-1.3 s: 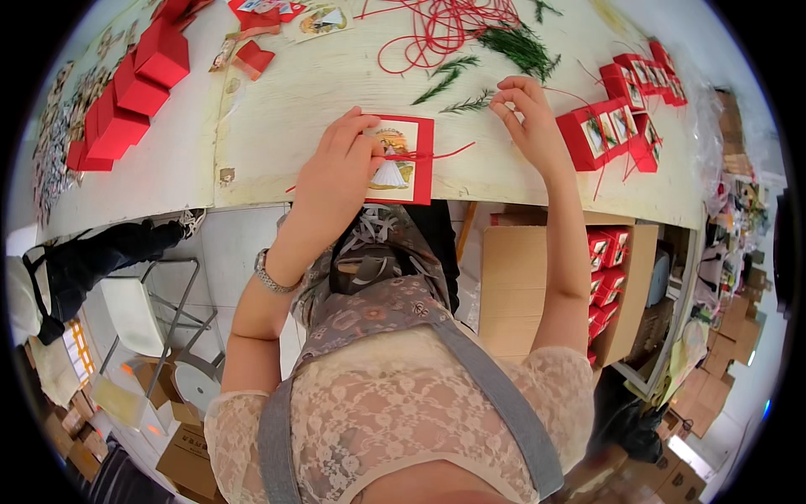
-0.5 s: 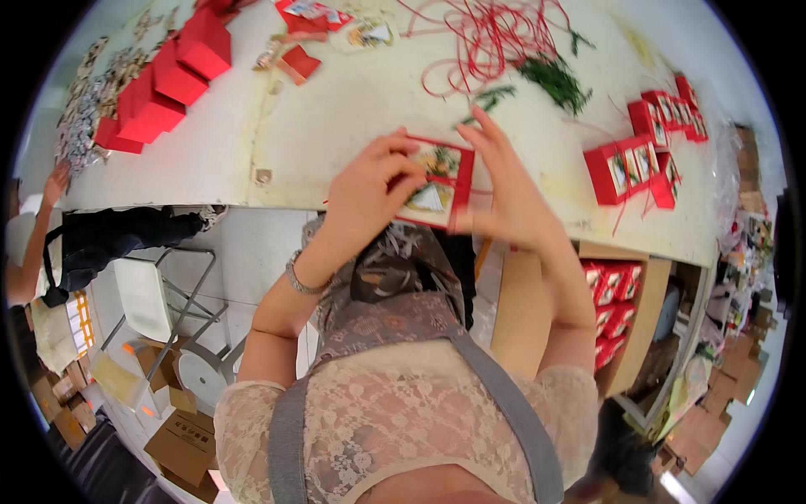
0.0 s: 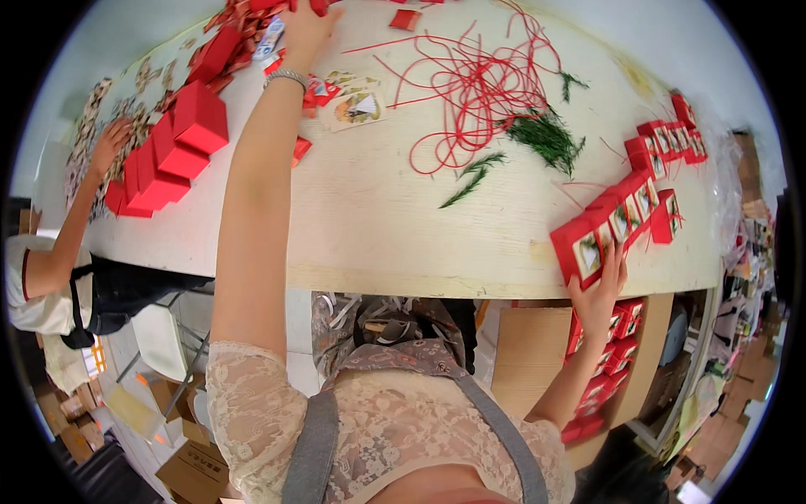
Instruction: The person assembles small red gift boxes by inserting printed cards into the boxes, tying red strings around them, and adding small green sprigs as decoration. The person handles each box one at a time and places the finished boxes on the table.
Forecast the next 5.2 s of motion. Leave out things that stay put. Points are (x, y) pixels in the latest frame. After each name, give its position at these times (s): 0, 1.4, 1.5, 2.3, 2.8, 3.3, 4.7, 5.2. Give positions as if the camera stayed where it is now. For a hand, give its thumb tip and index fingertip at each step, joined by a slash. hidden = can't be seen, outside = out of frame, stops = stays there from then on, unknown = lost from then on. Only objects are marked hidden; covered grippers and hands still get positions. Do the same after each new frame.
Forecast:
red gift box with card and string: (582, 251) (614, 213) stops
green sprig: (588, 255) (622, 211) stops
red gift box: (310, 4) (366, 250) stops
printed wedding card: (358, 108) (368, 106) (382, 112) (395, 240) (390, 251) (394, 260) (380, 238) (378, 240)
left hand: (325, 10)/outside (314, 202)/(311, 182) (310, 201)/(306, 182) (383, 294)/(391, 278) (387, 297)/(396, 279) (370, 300)/(362, 268) (358, 280)/(368, 273) (358, 279)/(365, 271)
right hand: (578, 278)/(613, 241) (396, 131)/(399, 129) (406, 144)/(408, 144) (420, 308)/(412, 295) (420, 304)/(415, 292) (461, 275)/(464, 276) (400, 213)/(404, 207) (403, 213)/(404, 210)

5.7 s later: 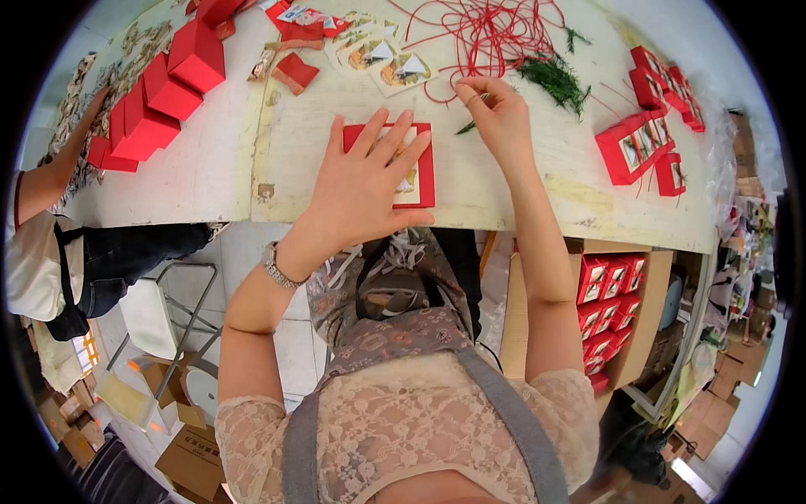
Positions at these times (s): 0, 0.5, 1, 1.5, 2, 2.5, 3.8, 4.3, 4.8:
red gift box: (389, 165) (389, 165) (389, 165) (389, 165) (408, 177) (414, 194) stops
printed wedding card: (395, 165) (423, 129) (418, 128) (418, 128) (416, 173) (416, 192) stops
red string: (451, 86) (526, 5) (477, 79) (420, 173) (424, 170) (456, 173) (423, 133) (415, 144) (395, 164)
left hand: (425, 216)/(426, 136) (451, 169)/(447, 88) outside (327, 179)/(331, 170) (332, 182)/(336, 170) (288, 160)/(307, 137) (403, 162)/(422, 148) (389, 165)/(411, 153) (352, 181)/(358, 165)
right hand: (454, 94)/(455, 87) outside unknown

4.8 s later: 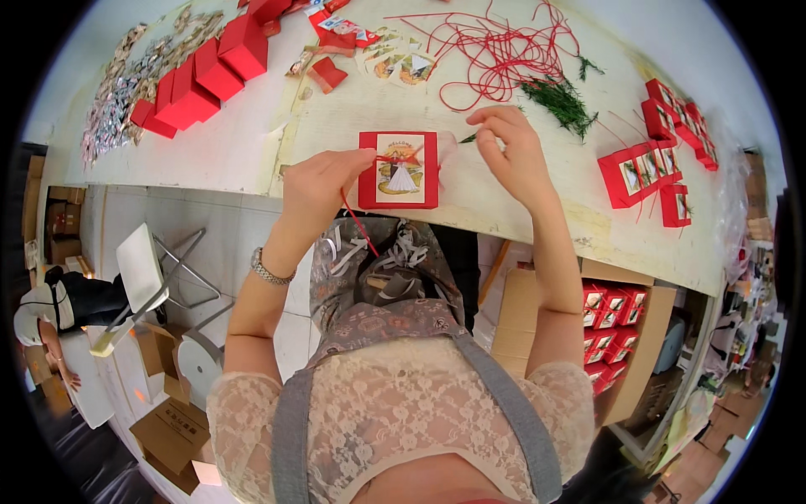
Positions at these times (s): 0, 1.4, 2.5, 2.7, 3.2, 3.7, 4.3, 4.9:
red gift box: (398, 170) (398, 170) (405, 177) (406, 182) stops
printed wedding card: (401, 168) (401, 168) (407, 177) (407, 181) stops
red string: (401, 159) (401, 173) (407, 167) (412, 172) (418, 173) (422, 179) (414, 173) (405, 186)
left hand: (361, 168)/(368, 154) (367, 162)/(357, 181) (367, 163)/(367, 161) (409, 180)/(409, 172) (412, 183)/(406, 176) (417, 187)/(409, 178) (395, 183)/(385, 180) (368, 192)/(357, 185)
right hand: (480, 136)/(473, 129) (437, 141)/(435, 145) (430, 191)/(425, 172) (430, 193)/(426, 179) (482, 135)/(479, 151) (429, 187)/(426, 177) (439, 185)/(448, 176) (484, 142)/(487, 136)

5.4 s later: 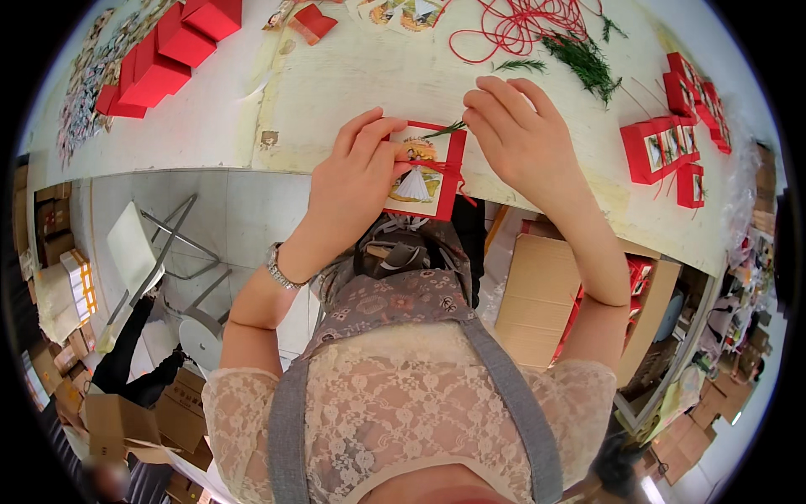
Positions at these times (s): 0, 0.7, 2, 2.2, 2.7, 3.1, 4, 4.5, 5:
red gift box: (419, 170) (424, 163) (522, 119) (582, 142) (623, 143) (620, 137) stops
printed wedding card: (418, 170) (424, 163) (530, 117) (590, 143) (631, 144) stops
red string: (424, 164) (429, 153) (533, 112) (596, 136) (639, 139) stops
green sprig: (443, 130) (435, 144) (537, 112) (595, 139) (635, 140) stops
red gift box: hidden hidden outside outside outside (394, 115) (411, 112) stops
printed wedding card: hidden hidden (420, 14) (420, 14) (420, 14) (420, 14) (395, 104) (391, 127) (398, 127)
left hand: (398, 163)/(395, 155) (409, 155)/(405, 148) (484, 104)/(486, 87) outside unknown
right hand: (486, 131)/(478, 118) (455, 173)/(464, 92) (506, 173)/(569, 115) (562, 175)/(623, 147) (606, 172)/(648, 170) (478, 81)/(478, 59) (416, 170)/(410, 144) (420, 174)/(418, 151) (429, 155)/(427, 146)

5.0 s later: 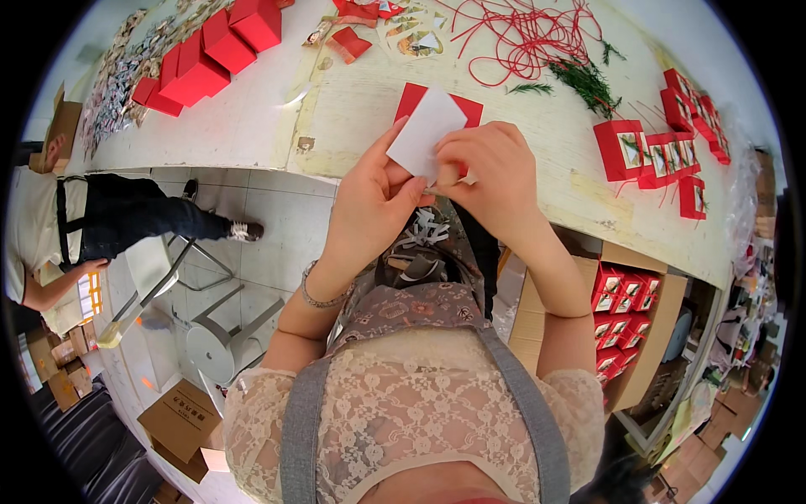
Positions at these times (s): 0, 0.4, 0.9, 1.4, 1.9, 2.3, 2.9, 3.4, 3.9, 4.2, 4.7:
red gift box: (438, 125) (438, 125) (438, 125) (438, 125) (438, 125) (437, 89) (440, 63) (440, 63) (413, 120) (432, 117) (432, 117)
printed wedding card: (427, 135) (387, 99) (442, 132) (438, 131) (438, 130) (438, 91) (443, 54) (443, 54) (418, 117) (433, 113) (433, 113)
red string: hidden hidden hidden hidden (464, 38) (473, 52) (491, 39) (436, 131) (457, 127) (469, 131) (458, 57)
left hand: (419, 178)/(402, 123) (348, 142)/(351, 113) (410, 165)/(426, 155) (408, 168)/(424, 155) (429, 187)/(437, 153) (451, 145)/(472, 81) (352, 35)/(377, 9) (344, 131)/(355, 120) (342, 132)/(352, 115) (261, 122)/(278, 105) (436, 55)/(445, 65)
right hand: (453, 159)/(452, 149) (494, 221)/(483, 202) (469, 112)/(467, 108) (463, 109)/(465, 105) (462, 107)/(466, 101) (480, 71)/(488, 67) (604, 93)/(598, 84) (450, 101)/(452, 36) (431, 153)/(440, 91) (539, 140)/(545, 132) (455, 38)/(446, 32)

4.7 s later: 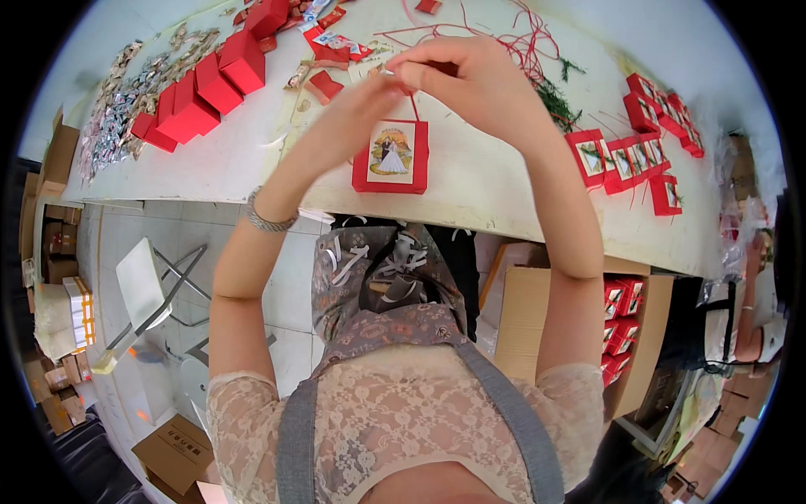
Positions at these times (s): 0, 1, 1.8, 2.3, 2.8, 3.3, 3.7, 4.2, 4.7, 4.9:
red string: (411, 94) (391, 121) (396, 142) (399, 148) (404, 148) (394, 145) (399, 144) (409, 148) (408, 144) (416, 147)
left hand: (393, 95)/(402, 103) (351, 141)/(363, 123) (364, 149)/(367, 134) (360, 156)/(355, 120) (365, 165)/(348, 131) (359, 155)/(356, 145) (349, 143)/(354, 142) (403, 165)/(401, 159) (409, 163)/(402, 158) (412, 162)/(402, 158)
right hand: (403, 79)/(398, 74) (436, 109)/(428, 111) (433, 147)/(442, 144) (446, 172)/(459, 167) (445, 180)/(449, 169) (446, 178)/(454, 170) (447, 180)/(456, 171) (448, 180)/(456, 175) (450, 152)/(461, 161) (486, 108)/(494, 137)

